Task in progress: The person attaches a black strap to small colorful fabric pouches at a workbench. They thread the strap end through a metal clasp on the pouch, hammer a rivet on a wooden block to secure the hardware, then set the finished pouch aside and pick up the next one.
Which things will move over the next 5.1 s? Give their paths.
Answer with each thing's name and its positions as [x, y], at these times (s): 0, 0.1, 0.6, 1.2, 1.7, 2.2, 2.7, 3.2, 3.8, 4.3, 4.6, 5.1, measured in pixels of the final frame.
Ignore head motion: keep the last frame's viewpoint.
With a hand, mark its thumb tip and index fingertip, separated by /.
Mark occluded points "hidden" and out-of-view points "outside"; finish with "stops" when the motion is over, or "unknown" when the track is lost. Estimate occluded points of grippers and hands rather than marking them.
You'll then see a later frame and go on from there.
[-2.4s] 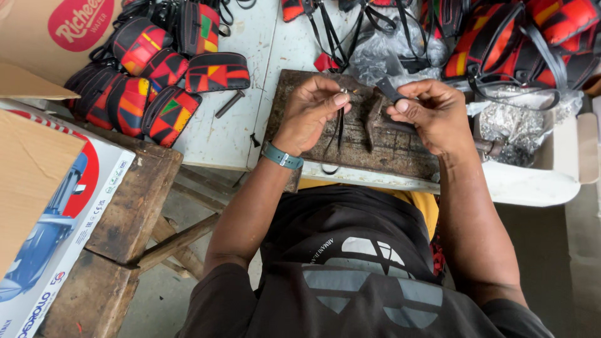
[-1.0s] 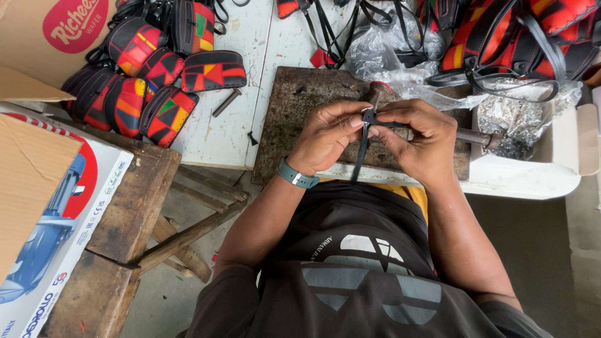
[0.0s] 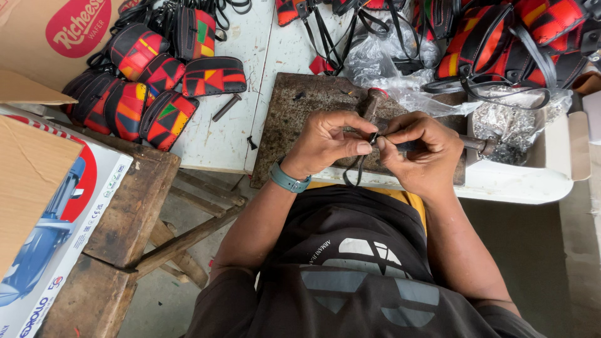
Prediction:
black wrist strap with metal ring: [358, 164] [354, 165] [357, 166] [363, 162] [359, 133] [352, 131] [355, 138] [362, 148] [370, 159] stops
small black leather tab: [377, 139] [377, 139] [370, 136] [365, 136] [347, 96] [352, 96] hidden hidden hidden hidden hidden hidden
colorful patterned pouch: [214, 76] [214, 76] [214, 76] [214, 76] [196, 74] [222, 56] [340, 82] [364, 122] [355, 139] [356, 127] [361, 129] [355, 133]
left hand: [368, 149]/[373, 131] [369, 149]/[373, 131] [367, 146]/[369, 126] [367, 146]/[370, 128] [203, 66]/[150, 61] [221, 54]/[189, 39] [335, 119]/[339, 112] [355, 86]/[348, 84] [357, 130]/[346, 116] [355, 112]/[343, 102] [370, 113]/[356, 99] [364, 116]/[354, 104]
right hand: [379, 140]/[393, 142] [377, 136]/[392, 139] [379, 145]/[388, 137] [378, 145]/[386, 135] [343, 99]/[349, 91] [359, 102]/[364, 94] [367, 95]/[364, 85] [371, 166]/[362, 158] [521, 108]/[515, 107] [512, 113]/[519, 109] [505, 110]/[515, 105] [510, 107]/[523, 104]

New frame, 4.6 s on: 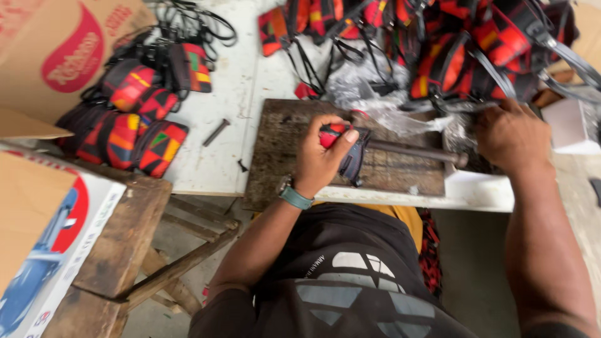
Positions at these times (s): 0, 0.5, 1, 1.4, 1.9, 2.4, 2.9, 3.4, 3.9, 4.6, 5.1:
colorful patterned pouch: [344, 147] [338, 151] [339, 150] [341, 149] [343, 149] [374, 151] [377, 145] [382, 154] [343, 161] [320, 148] [350, 151]
left hand: [352, 132]/[339, 120] [348, 136]/[337, 125] [347, 135]/[337, 124] [348, 135]/[336, 123] [335, 137]/[323, 125] [376, 135]/[362, 121] [386, 139]/[366, 122] [379, 153]/[370, 130] [357, 154]/[342, 142] [332, 139]/[320, 123] [357, 146]/[342, 128]
right hand: [476, 124]/[485, 119] [481, 121]/[492, 118] [494, 115]/[500, 122] [474, 127]/[485, 124] [497, 123]/[500, 118] [390, 153]/[410, 138] [388, 160]/[412, 143] [387, 168]/[401, 151] [475, 125]/[488, 123] [517, 107]/[519, 109] [377, 143]/[385, 130]

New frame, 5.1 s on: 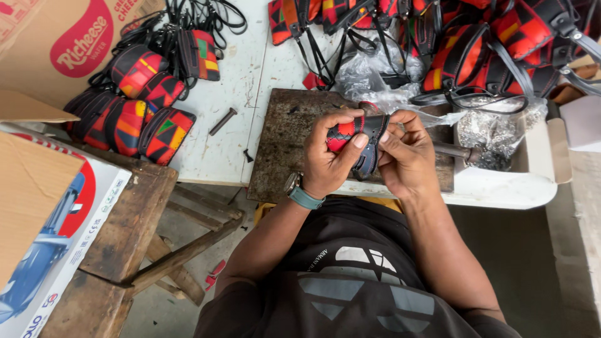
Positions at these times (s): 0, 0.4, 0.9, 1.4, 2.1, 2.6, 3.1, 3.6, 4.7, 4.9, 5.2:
black wrist strap with metal ring: [358, 163] [358, 163] [358, 163] [358, 163] [357, 148] [380, 138] [372, 154] [361, 179] [328, 194] [320, 200] [331, 198]
small black leather tab: hidden hidden hidden hidden hidden [379, 76] [381, 93] [330, 141] [308, 153] [302, 155] [313, 157]
colorful patterned pouch: [358, 141] [363, 143] [363, 145] [381, 83] [286, 130] [274, 150] [313, 117] [326, 121] [311, 135] [308, 140] [315, 141]
left hand: [364, 137]/[350, 118] [368, 137]/[357, 117] [369, 138]/[357, 119] [318, 98]/[312, 46] [295, 134]/[289, 133] [296, 168]/[285, 170] [300, 124]/[309, 128] [319, 136]/[322, 137] [303, 148]/[303, 152] [300, 144]/[299, 152] [310, 152]/[311, 151]
right hand: [384, 135]/[393, 122] [385, 134]/[395, 125] [386, 135]/[403, 126] [412, 88]/[446, 49] [333, 122]/[360, 112] [387, 70]/[384, 71] [388, 92]/[387, 86] [334, 139]/[352, 122] [496, 133]/[503, 128] [489, 147]/[497, 149] [487, 145]/[490, 151]

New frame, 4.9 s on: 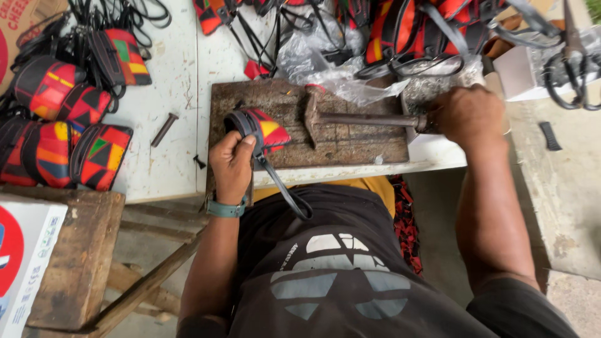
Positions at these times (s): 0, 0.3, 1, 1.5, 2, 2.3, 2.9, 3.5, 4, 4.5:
black wrist strap with metal ring: [285, 190] [296, 187] [305, 166] [321, 169] [318, 168] [325, 167] [329, 169] [322, 187] [359, 68] [319, 34]
small black leather tab: [256, 148] [269, 148] [290, 127] [303, 128] [309, 127] [317, 126] [311, 129] [306, 133] [314, 104] [309, 98]
colorful patterned pouch: [260, 131] [267, 130] [291, 104] [306, 114] [315, 102] [309, 101] [294, 100] [313, 128] [308, 117] [307, 113]
left hand: [253, 137]/[253, 145] [264, 144]/[265, 142] [282, 120]/[280, 126] [292, 121]/[296, 121] [305, 119]/[304, 125] [315, 121]/[311, 131] [326, 138]/[322, 132] [293, 123]/[302, 124] [308, 120]/[310, 106] [304, 116]/[306, 102]
right hand: [437, 108]/[445, 108] [435, 106]/[439, 111] [435, 106]/[443, 104] [437, 98]/[450, 99] [385, 109]/[388, 110] [328, 133]/[341, 123] [329, 134]/[354, 103] [344, 164]/[341, 126] [340, 101]/[334, 108] [318, 88]/[334, 64]

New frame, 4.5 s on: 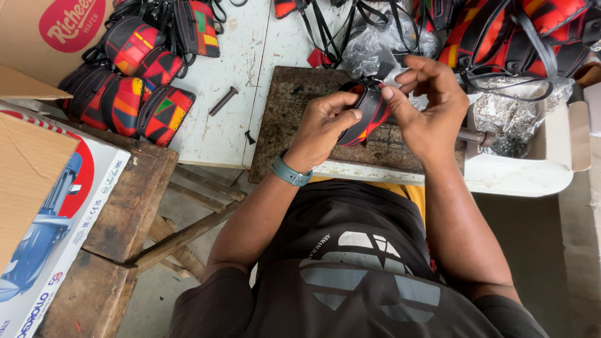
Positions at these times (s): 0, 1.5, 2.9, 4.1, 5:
black wrist strap with metal ring: [399, 33] [354, 60] [360, 44] [410, 120] [317, 172]
small black leather tab: [370, 97] [336, 110] [374, 105] [362, 140] [286, 174]
colorful patterned pouch: [364, 112] [349, 129] [371, 112] [360, 171] [270, 192]
left hand: [360, 114]/[365, 100] [333, 119]/[334, 120] [368, 122]/[368, 114] [350, 147]/[351, 149] [228, 96]/[224, 91]
right hand: [384, 89]/[406, 67] [497, 123]/[506, 132] [379, 123]/[407, 100] [385, 191]/[387, 155] [291, 201]/[289, 192]

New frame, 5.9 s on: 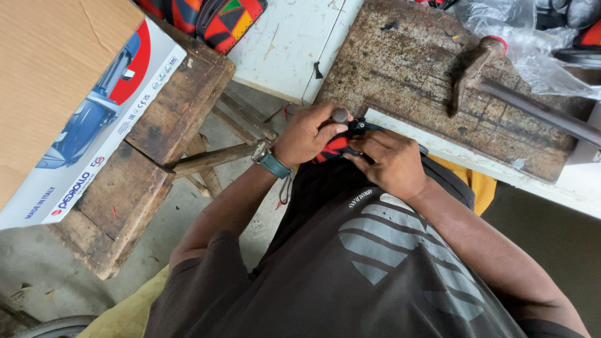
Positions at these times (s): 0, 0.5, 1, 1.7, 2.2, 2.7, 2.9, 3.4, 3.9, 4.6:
black wrist strap with metal ring: [394, 137] [392, 137] [393, 132] [394, 136] [397, 137] [388, 139] [394, 125] [351, 83] [318, 75] hidden
metal hammer: [521, 103] [521, 104] [525, 56] [513, 60] [505, 62] [505, 95] stops
metal rivet punch: [338, 117] [340, 120] [343, 119] [340, 120] [336, 116] [333, 107] [330, 103] [352, 117] [338, 115] [328, 107]
left hand: [342, 126]/[344, 114] [342, 129]/[344, 117] [344, 122]/[344, 110] [348, 126]/[351, 110] [349, 123]/[348, 111] [345, 110]/[346, 105] [337, 104]/[341, 97] [365, 127]/[362, 119] [350, 122]/[349, 118] [343, 118]/[341, 106]
right hand: [347, 159]/[353, 146] [452, 118]/[476, 99] [514, 83]/[547, 67] outside [501, 87]/[518, 62] [400, 169]/[402, 137] [409, 128]/[416, 122] [367, 135]/[384, 105] [357, 163]/[359, 147] [343, 159]/[338, 143]

